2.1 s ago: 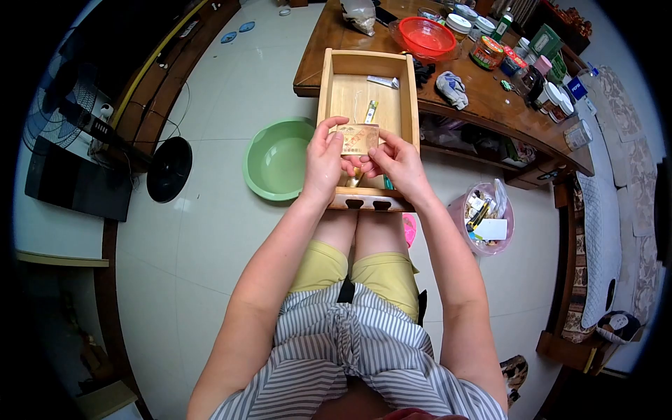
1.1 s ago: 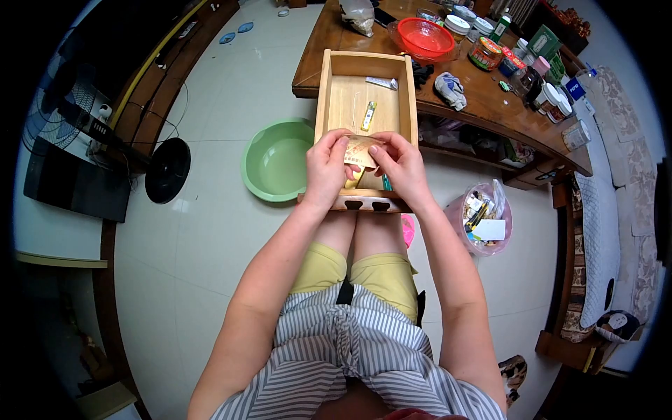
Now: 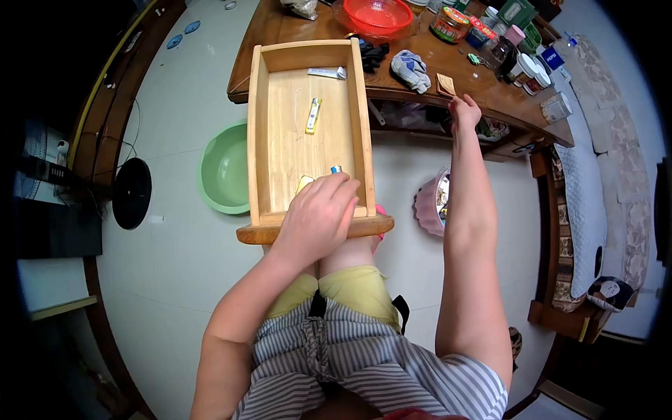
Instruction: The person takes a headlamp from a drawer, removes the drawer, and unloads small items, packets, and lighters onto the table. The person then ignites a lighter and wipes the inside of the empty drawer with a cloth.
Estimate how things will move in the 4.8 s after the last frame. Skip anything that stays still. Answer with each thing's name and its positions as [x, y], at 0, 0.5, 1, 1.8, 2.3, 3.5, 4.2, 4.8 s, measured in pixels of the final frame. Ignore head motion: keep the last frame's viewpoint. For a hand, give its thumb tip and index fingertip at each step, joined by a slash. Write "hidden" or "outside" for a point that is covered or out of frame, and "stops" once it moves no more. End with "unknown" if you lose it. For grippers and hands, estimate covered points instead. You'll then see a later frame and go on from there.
small white tube: [327, 72] [327, 72] [313, 72] [296, 122] hidden [428, 62] hidden hidden
yellow and white lighter: [313, 115] [313, 115] [313, 115] hidden hidden [440, 62] [419, 47] [419, 47]
teal lighter: [336, 170] [336, 170] [336, 170] [336, 170] [336, 170] [336, 170] [336, 170] [300, 177]
left hand: [351, 201]/[353, 186] [276, 182]/[275, 164] [270, 190]/[266, 174] [273, 190]/[267, 175] [273, 189]/[269, 175] [333, 182]/[332, 162] [259, 184]/[256, 159] [264, 183]/[261, 161]
right hand: [454, 96]/[460, 94] [344, 89]/[336, 81] [327, 76]/[329, 74] [312, 118]/[302, 113] [314, 124]/[316, 112] [446, 52]/[444, 63] [334, 174]/[324, 173] [314, 188]/[303, 174]

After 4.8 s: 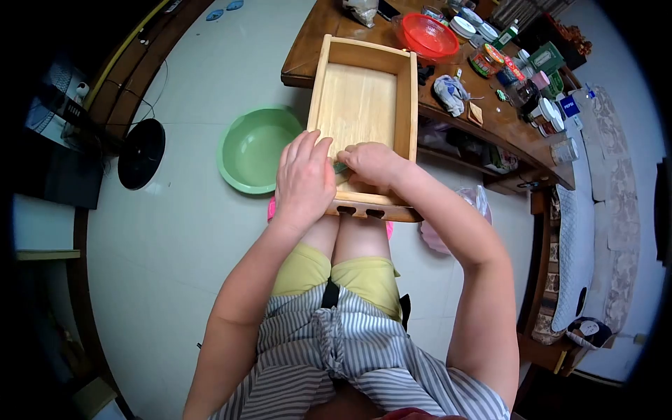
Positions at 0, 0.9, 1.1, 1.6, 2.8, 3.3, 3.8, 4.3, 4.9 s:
gold lighter: [341, 176] [352, 162] [356, 169] [359, 166] [360, 166] [355, 165] stops
teal lighter: [340, 166] [375, 140] [378, 145] [387, 144] [389, 167] stops
left hand: [325, 159]/[326, 138] [349, 169]/[345, 148] [350, 174]/[350, 154] [352, 171]/[352, 152] [341, 150]/[356, 162] [329, 147]/[355, 161] [329, 142]/[353, 160] [331, 146]/[352, 164] [334, 143]/[354, 167]
right hand: [354, 178]/[346, 163] [363, 147]/[357, 153] [369, 154]/[363, 162] [379, 151]/[371, 160] [373, 169]/[365, 157] stops

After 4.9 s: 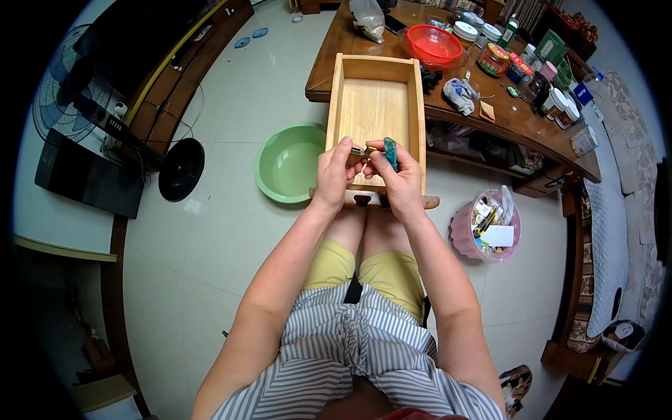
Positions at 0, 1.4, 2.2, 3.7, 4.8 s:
gold lighter: [357, 154] [364, 152] [360, 150] [352, 139] [483, 224]
teal lighter: [391, 153] [406, 148] [403, 141] [384, 139] [381, 167]
left hand: [342, 136]/[362, 157] [367, 157]/[369, 148] [354, 152]/[361, 153] [343, 134]/[358, 134] [374, 148]/[384, 146]
right hand: [373, 154]/[368, 145] [390, 146]/[386, 140] [389, 141]/[380, 137] [384, 140]/[382, 130] [487, 228]/[486, 225]

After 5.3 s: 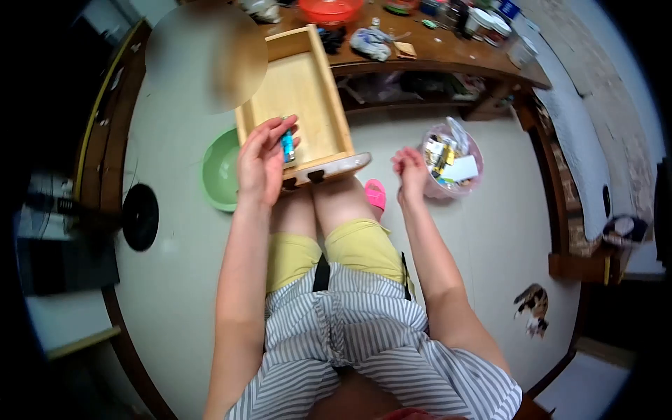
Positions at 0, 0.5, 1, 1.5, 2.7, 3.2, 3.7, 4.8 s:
wooden drawer: [294, 105] [294, 105] [294, 105] [294, 105] [290, 110] [289, 109] [291, 120] [285, 109]
yellow and white lighter: [375, 23] [375, 23] [375, 23] [375, 23] [375, 23] [375, 23] [374, 21] [435, 107]
teal lighter: [287, 145] [281, 141] [301, 121] [360, 109] [395, 85] [419, 39] [424, 42] [424, 42]
left hand: [265, 128]/[279, 120] [246, 135]/[265, 121] [287, 136]/[290, 129] [294, 140]/[301, 134] [324, 146]/[331, 142] [327, 111]/[335, 98] [333, 91]/[340, 76] [366, 158]/[355, 134]
right hand: [404, 155]/[403, 148] [292, 154]/[293, 135] [300, 115]/[292, 109] [371, 85]/[351, 108] [392, 82]/[389, 76] [420, 45]/[427, 38] [374, 25]/[386, 26] [446, 94]/[429, 115]

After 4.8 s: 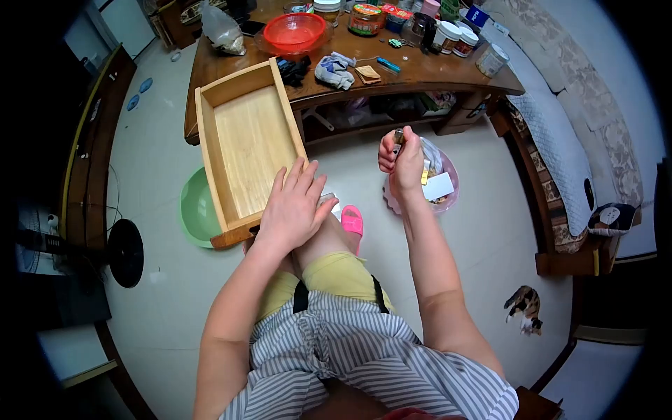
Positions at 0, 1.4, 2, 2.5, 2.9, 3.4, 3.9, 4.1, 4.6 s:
wooden drawer: [252, 149] [254, 133] [251, 129] [263, 137] [266, 143] [252, 145] [245, 142] [241, 147] [227, 151]
yellow and white lighter: [398, 141] [382, 67] stops
clear plastic fork: hidden hidden [343, 45] [406, 115] [436, 157] hidden hidden hidden hidden
blue and white cloth: [335, 70] [335, 70] [335, 70] [335, 70] [335, 70] [335, 70] [327, 68] [330, 69] [217, 107]
left hand: [330, 200]/[319, 177] [324, 194]/[320, 173] [325, 194]/[319, 173] [326, 192]/[322, 176] [325, 191]/[322, 177] [325, 194]/[319, 178] [327, 196]/[315, 177] [324, 196]/[313, 177] [241, 224]/[196, 183]
right hand: [409, 125]/[392, 150] [391, 76]/[388, 69] [356, 53]/[358, 49] [407, 133]/[402, 134] [437, 167]/[430, 168] [386, 151]/[385, 146] [325, 78]/[326, 62] [333, 69]/[336, 60] [229, 116]/[217, 97]

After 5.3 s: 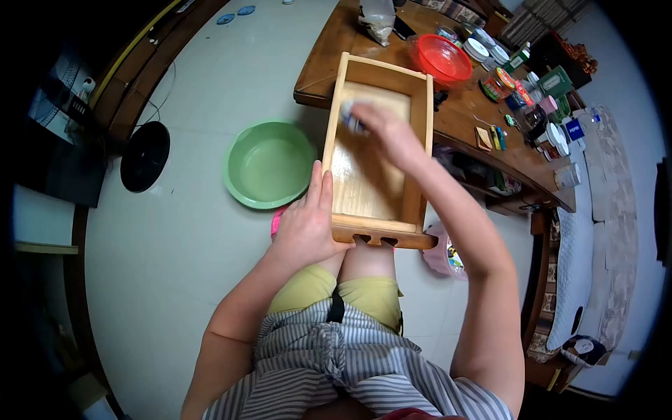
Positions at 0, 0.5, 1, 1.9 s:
blue and white cloth: [352, 117] [345, 142] [349, 93] [377, 97]
right hand: [372, 137]/[354, 114] [357, 151]/[342, 136] [350, 102]/[351, 87] [391, 104]/[379, 87]

